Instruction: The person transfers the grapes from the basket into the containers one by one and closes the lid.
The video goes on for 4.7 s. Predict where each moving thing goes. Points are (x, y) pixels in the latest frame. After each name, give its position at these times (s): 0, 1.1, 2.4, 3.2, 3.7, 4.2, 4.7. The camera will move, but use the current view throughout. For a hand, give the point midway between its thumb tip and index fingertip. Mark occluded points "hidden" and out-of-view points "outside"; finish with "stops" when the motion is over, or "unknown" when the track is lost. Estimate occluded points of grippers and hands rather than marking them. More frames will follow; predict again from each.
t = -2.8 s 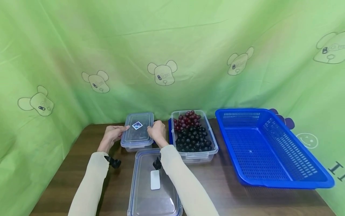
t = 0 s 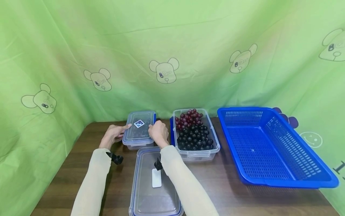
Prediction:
large clear plastic lid with blue seal: (156, 180) (156, 180) (156, 180) (157, 179) (153, 182) (147, 182) hidden
left hand: (137, 127) (137, 125) (136, 156) (145, 176) (142, 179) (134, 179) unknown
right hand: (159, 128) (159, 128) (159, 162) (188, 175) (186, 180) (180, 181) unknown

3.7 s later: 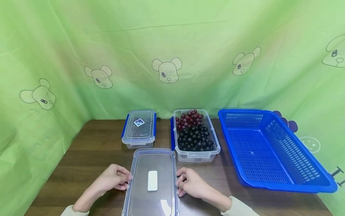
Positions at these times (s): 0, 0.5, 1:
left hand: (142, 178) (133, 178) unknown

